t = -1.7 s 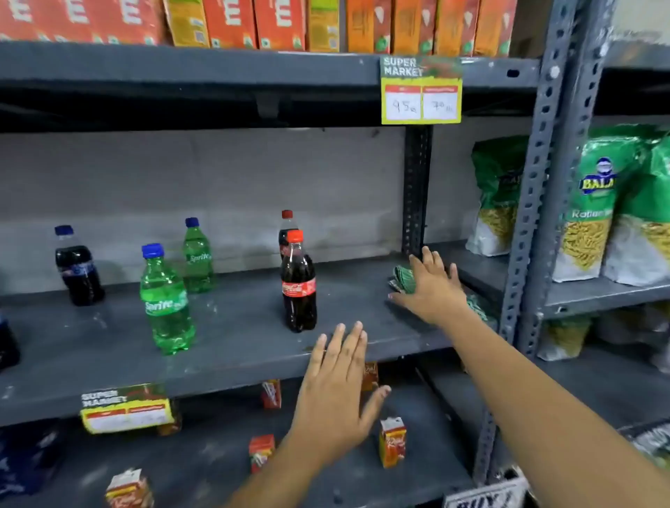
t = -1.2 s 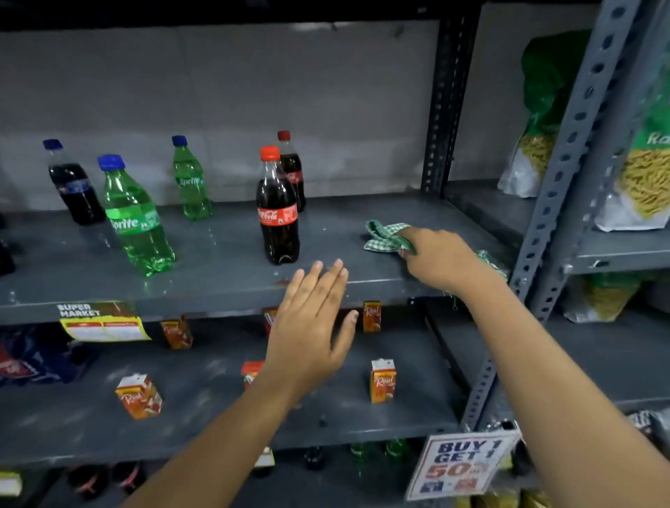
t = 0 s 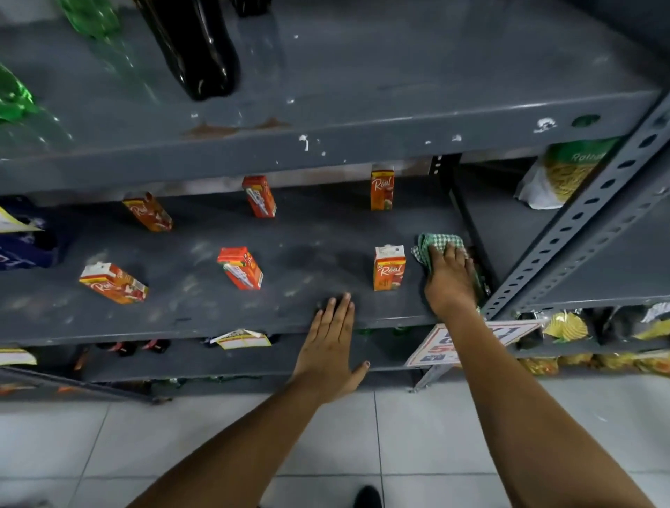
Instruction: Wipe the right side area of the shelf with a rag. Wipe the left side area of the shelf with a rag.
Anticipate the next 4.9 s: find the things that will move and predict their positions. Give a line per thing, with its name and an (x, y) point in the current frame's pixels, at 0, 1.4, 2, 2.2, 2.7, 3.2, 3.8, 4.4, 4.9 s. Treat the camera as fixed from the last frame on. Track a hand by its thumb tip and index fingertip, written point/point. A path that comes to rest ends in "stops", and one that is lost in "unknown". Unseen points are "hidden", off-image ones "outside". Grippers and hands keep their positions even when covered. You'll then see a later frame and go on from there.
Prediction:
green and white checkered rag: (440, 248) (343, 295) (304, 293) (286, 297) (281, 299) (206, 314) (207, 305) (145, 317) (74, 325)
left hand: (369, 359)/(348, 302) (309, 361)/(290, 315) (287, 361)/(262, 317) (268, 364)/(246, 319) (229, 366)/(217, 322) (177, 374)/(169, 329) (131, 379)/(116, 337) (116, 377)/(106, 335) (52, 388)/(68, 352)
right hand: (442, 277)/(436, 243) (338, 325)/(352, 291) (293, 316)/(290, 284) (299, 315)/(292, 279) (276, 327)/(283, 293) (197, 337)/(205, 306) (195, 328)/(210, 297) (139, 342)/(143, 306) (61, 349)/(71, 318)

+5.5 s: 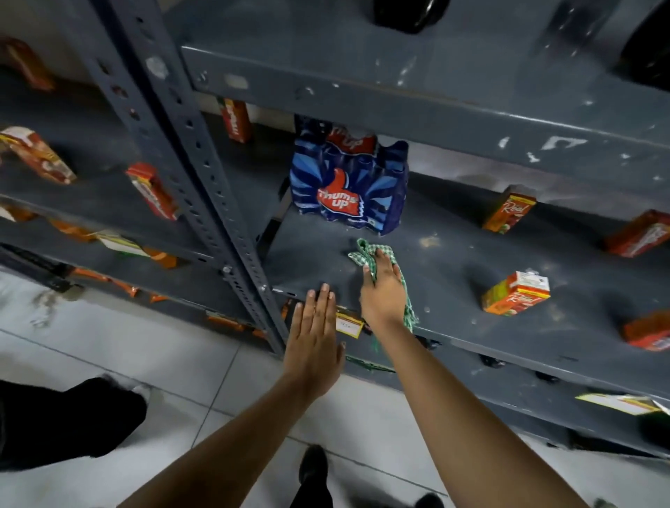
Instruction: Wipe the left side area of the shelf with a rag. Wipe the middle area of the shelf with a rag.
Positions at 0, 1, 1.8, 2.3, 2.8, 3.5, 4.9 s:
green and white checkered rag: (375, 259) (338, 275) (296, 258) (342, 259) (390, 310) (434, 223) (580, 354)
left hand: (343, 340)/(327, 292) (325, 298)/(310, 263) (393, 353)/(361, 309) (386, 353)/(375, 307) (354, 325)/(345, 285) (361, 283)/(346, 246) (464, 299)/(451, 264)
right hand: (370, 266)/(380, 250) (349, 279)/(346, 263) (291, 278)/(281, 264) (350, 270)/(326, 254) (399, 323)/(383, 306) (423, 236)/(422, 217) (589, 355)/(575, 341)

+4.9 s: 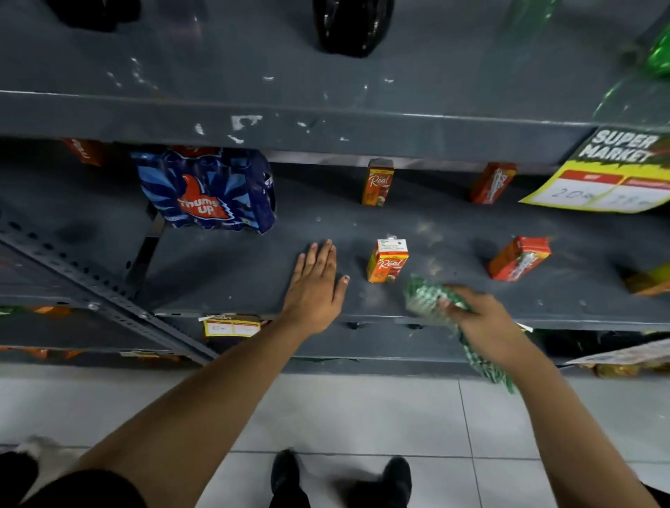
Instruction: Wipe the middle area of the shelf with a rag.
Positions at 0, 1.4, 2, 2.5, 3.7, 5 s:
green and white checkered rag: (434, 302) (424, 259) (425, 303) (465, 297) (541, 199) (565, 310)
left hand: (344, 276)/(330, 246) (349, 281)/(333, 252) (347, 281)/(333, 251) (353, 305)/(335, 276) (490, 284)/(458, 252) (491, 285)/(460, 254)
right hand: (440, 301)/(430, 291) (418, 275)/(408, 257) (426, 322)/(410, 304) (476, 312)/(462, 288) (553, 212)/(548, 193) (570, 327)/(549, 303)

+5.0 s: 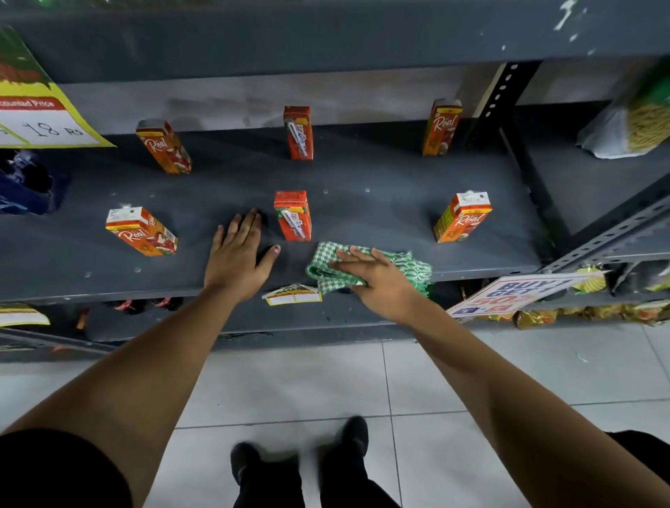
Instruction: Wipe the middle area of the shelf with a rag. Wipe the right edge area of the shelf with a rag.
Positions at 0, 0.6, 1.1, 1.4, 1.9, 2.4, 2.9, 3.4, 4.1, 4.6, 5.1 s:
green and white checkered rag: (345, 266) (344, 191) (311, 186) (339, 200) (360, 254) (459, 287) (475, 164) (457, 181) (459, 306) (404, 201) (430, 260)
left hand: (275, 247)/(256, 217) (273, 246)/(256, 214) (274, 246)/(255, 214) (274, 246)/(256, 215) (267, 257)/(262, 238) (361, 284)/(369, 253) (410, 249)/(377, 218) (407, 247)/(382, 215) (399, 238)/(382, 211) (375, 245)/(367, 202) (376, 245)/(369, 210)
right hand: (350, 284)/(329, 260) (363, 200)/(344, 181) (328, 207)/(301, 203) (357, 218)/(322, 204) (382, 278)/(342, 254) (479, 297)/(454, 282) (486, 177)/(473, 163) (477, 204)/(451, 191) (479, 312)/(463, 305) (403, 224)/(403, 198) (428, 284)/(428, 258)

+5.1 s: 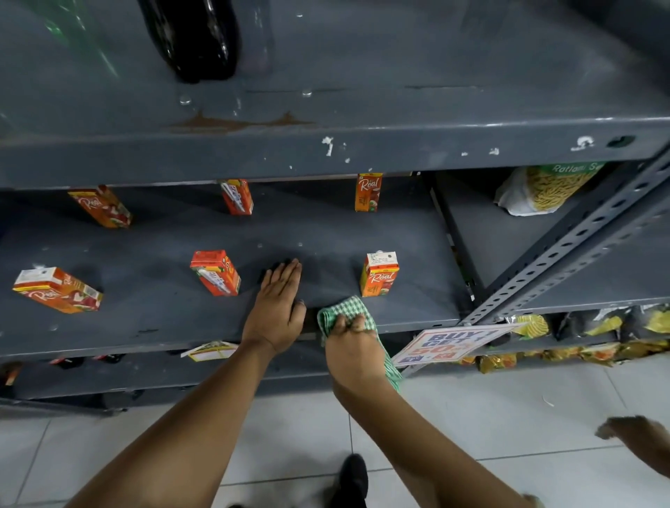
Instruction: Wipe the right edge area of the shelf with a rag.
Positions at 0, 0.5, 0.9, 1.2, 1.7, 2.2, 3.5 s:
green and white checkered rag: (348, 316) (415, 316) (354, 377) (394, 313) (350, 336) (233, 335) outside
left hand: (299, 300)/(296, 265) (307, 303)/(305, 271) (307, 304)/(306, 270) (308, 303)/(307, 269) (296, 309)/(297, 279) (195, 369)/(197, 331) (276, 210)/(246, 95)
right hand: (343, 341)/(348, 314) (413, 344)/(411, 300) (355, 362)/(339, 343) (391, 332)/(398, 297) (359, 338)/(356, 327) (248, 370)/(226, 332) (454, 45)/(466, 43)

